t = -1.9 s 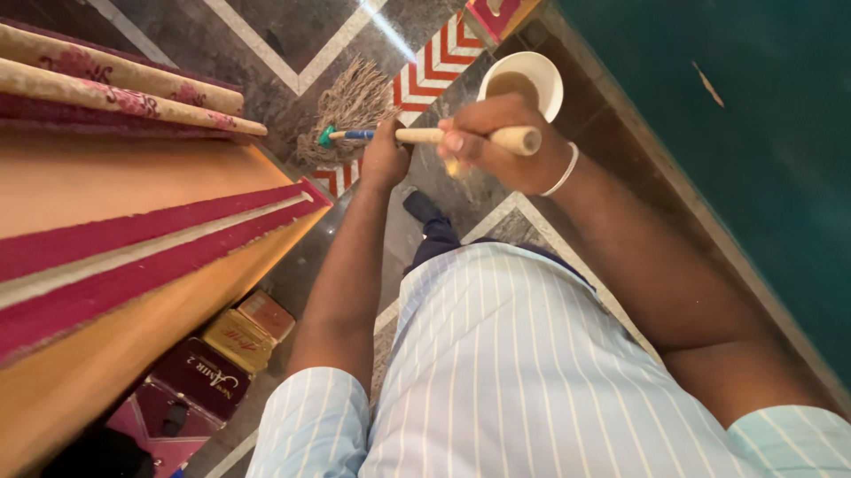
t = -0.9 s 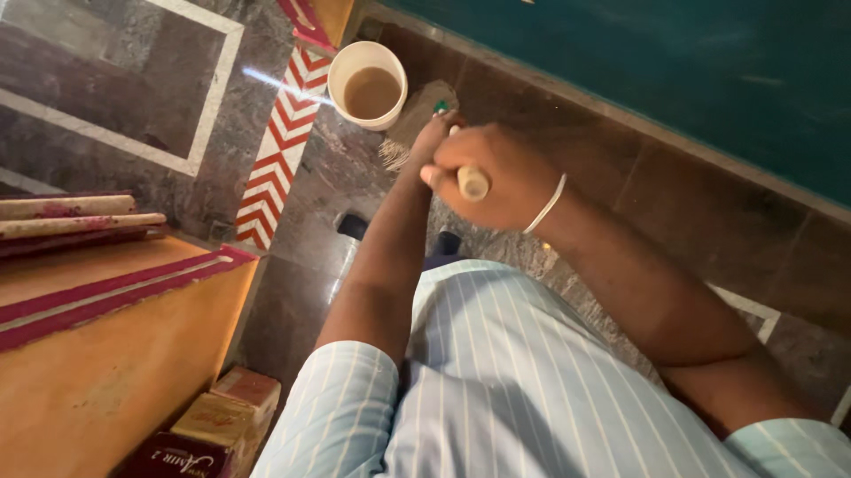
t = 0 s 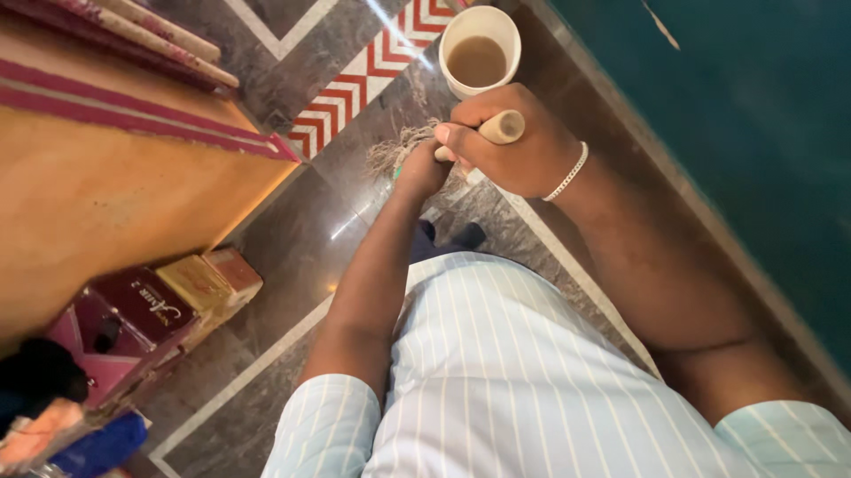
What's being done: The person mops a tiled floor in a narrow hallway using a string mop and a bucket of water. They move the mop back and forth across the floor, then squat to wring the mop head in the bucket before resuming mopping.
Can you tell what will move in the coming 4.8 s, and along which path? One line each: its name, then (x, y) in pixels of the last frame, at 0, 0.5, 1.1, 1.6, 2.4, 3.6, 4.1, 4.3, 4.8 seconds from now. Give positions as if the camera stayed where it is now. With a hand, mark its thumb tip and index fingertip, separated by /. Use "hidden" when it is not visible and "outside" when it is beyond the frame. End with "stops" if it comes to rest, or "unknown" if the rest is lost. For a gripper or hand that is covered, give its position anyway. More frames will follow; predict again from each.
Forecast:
string mop with wooden handle: (444, 153) (415, 94) (400, 103) (362, 148) (436, 160) outside outside outside outside
left hand: (457, 154)/(453, 146) (432, 115)/(436, 106) (424, 117)/(421, 105) (387, 158)/(377, 150) (488, 136)/(478, 135) outside unknown
right hand: (442, 134)/(460, 161) (391, 189)/(413, 192) (385, 73)/(393, 99) (351, 123)/(363, 150) (546, 90)/(557, 121) unknown

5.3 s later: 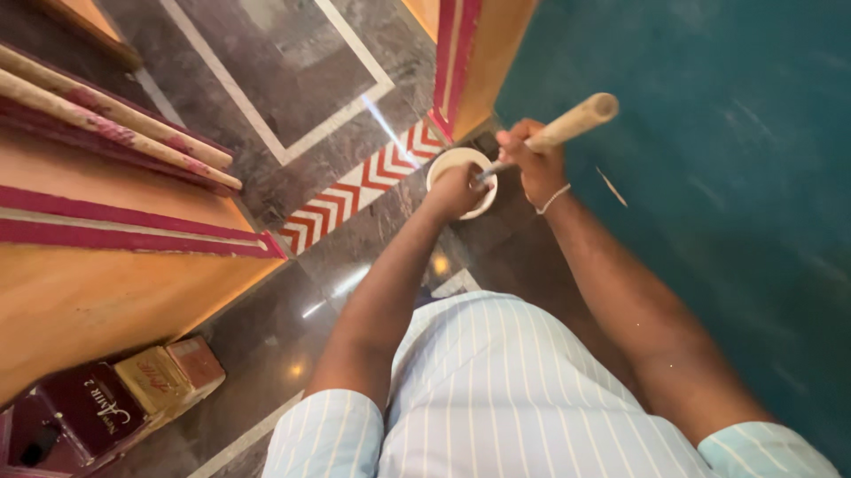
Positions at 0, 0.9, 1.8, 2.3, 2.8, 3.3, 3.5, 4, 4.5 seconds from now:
string mop with wooden handle: (495, 169) (522, 137) (478, 166) (497, 127) (498, 163) (532, 170) (539, 179) (528, 190) (483, 208)
left hand: (490, 187)/(478, 179) (443, 219)/(436, 215) (416, 245)/(407, 251) (395, 254)/(383, 266) (404, 265)/(391, 268) (443, 248)/(431, 248) (456, 239)/(443, 244) (455, 233)/(442, 234) (464, 194)/(460, 200)
right hand: (507, 136)/(516, 147) outside/(719, 42) (567, 74)/(566, 116) outside/(688, 25) (533, 101)/(543, 127) (532, 153)/(536, 150) (529, 173)/(534, 162) (517, 194)/(520, 175) (481, 209)/(467, 195)

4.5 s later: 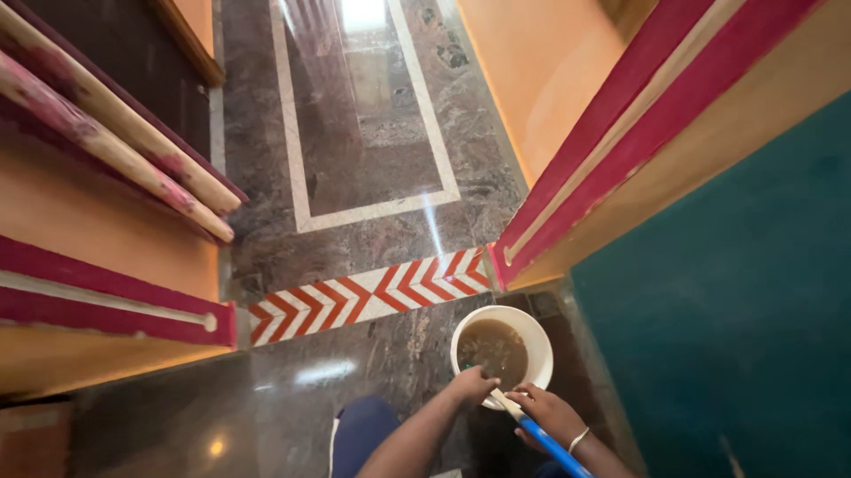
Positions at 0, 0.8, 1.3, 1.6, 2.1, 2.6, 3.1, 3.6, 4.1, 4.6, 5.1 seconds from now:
string mop with wooden handle: (521, 418) (501, 391) (540, 413) (561, 414) (542, 394) (542, 400) (531, 418) (524, 427) (500, 424) (519, 404) (517, 415)
left hand: (499, 378)/(490, 380) (496, 348)/(474, 348) (512, 378)/(514, 374) (536, 372)/(517, 351) (554, 423)/(554, 398) (478, 345)/(514, 372) (472, 321)/(493, 330) (507, 331)/(504, 330) (503, 320)/(495, 321) (477, 328)/(505, 336) (493, 318)/(507, 325)
right hand: (522, 426)/(506, 393) (484, 407)/(484, 401) (538, 362)/(538, 353) (512, 359)/(506, 355) (527, 343)/(497, 334) (526, 360)/(508, 343) (526, 382)/(502, 369) (527, 374)/(502, 382) (507, 380)/(494, 381) (534, 378)/(503, 361) (537, 375)/(499, 368)

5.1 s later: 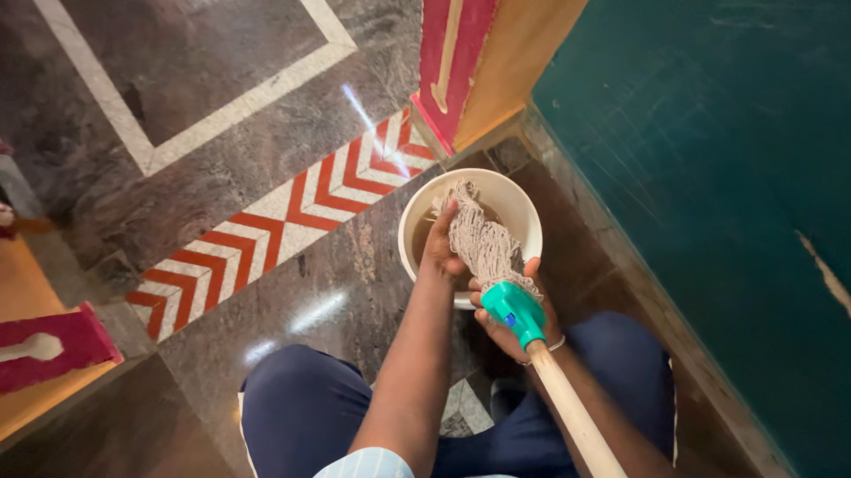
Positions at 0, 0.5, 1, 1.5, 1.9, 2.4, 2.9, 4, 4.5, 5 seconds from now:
string mop with wooden handle: (521, 321) (505, 316) (491, 309) (497, 308) (474, 330) (483, 341) (506, 346) (483, 356) (472, 326) (476, 311)
left hand: (452, 200)/(474, 203) (492, 209)/(497, 203) (480, 226)/(490, 211) (485, 196)/(477, 182) (503, 208)/(463, 204) (488, 180)/(483, 180) (458, 221)/(487, 227) (426, 188)/(486, 194) (452, 204)/(465, 208) (460, 196)/(472, 201)
right hand: (536, 260)/(478, 269) (492, 270)/(475, 291) (480, 270)/(465, 275) (503, 235)/(473, 241) (487, 239)/(455, 243) (501, 246)/(460, 248) (525, 242)/(470, 244) (500, 257)/(453, 261) (497, 257)/(454, 263) (500, 247)/(467, 261)

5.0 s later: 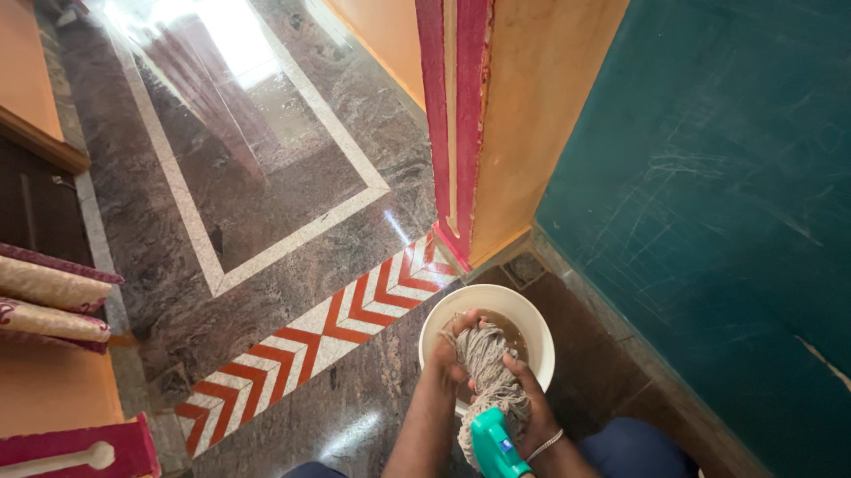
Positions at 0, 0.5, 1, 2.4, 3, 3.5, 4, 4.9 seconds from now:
string mop with wooden handle: (492, 425) (477, 445) (486, 444) (525, 427) (573, 420) (570, 407) (549, 454) (486, 419)
left hand: (472, 311)/(484, 315) (502, 331)/(491, 328) (502, 323)/(497, 322) (460, 332)/(505, 319) (475, 305)/(500, 308) (452, 297)/(478, 297) (497, 314)/(495, 297) (516, 294)/(509, 281)
right hand: (507, 358)/(478, 372) (468, 383)/(462, 379) (458, 372)/(461, 358) (502, 344)/(505, 334) (515, 357)/(482, 359) (516, 291)/(494, 291) (489, 386)/(476, 392) (466, 347)/(479, 345)

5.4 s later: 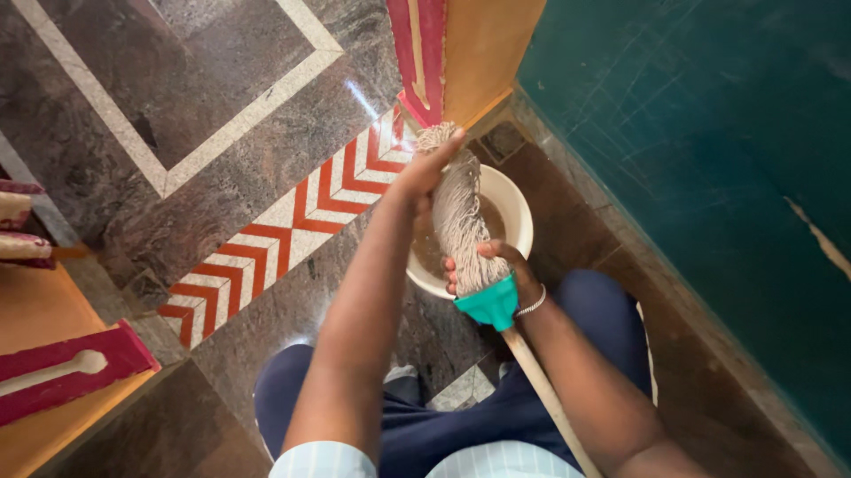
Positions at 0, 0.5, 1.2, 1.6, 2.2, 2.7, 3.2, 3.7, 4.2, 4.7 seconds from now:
string mop with wooden handle: (491, 303) (496, 329) (491, 312) (476, 291) (472, 287) (492, 279) (518, 310) (520, 321) (483, 291) (476, 280)
left hand: (453, 137)/(466, 145) (406, 208)/(463, 153) (486, 195)/(495, 201) (489, 190)/(480, 172) (479, 178)/(465, 169) (453, 152)/(459, 171) (454, 254)/(502, 181) (436, 211)/(455, 186) (478, 192)/(482, 193) (485, 184)/(485, 175)
right hand: (485, 243)/(445, 248) (500, 273)/(458, 292) (456, 279)/(454, 257) (448, 240)/(463, 227) (446, 243)/(464, 222) (466, 251)/(452, 241) (525, 260)/(440, 243) (536, 270)/(462, 267) (452, 271)/(447, 268) (444, 256)/(448, 255)

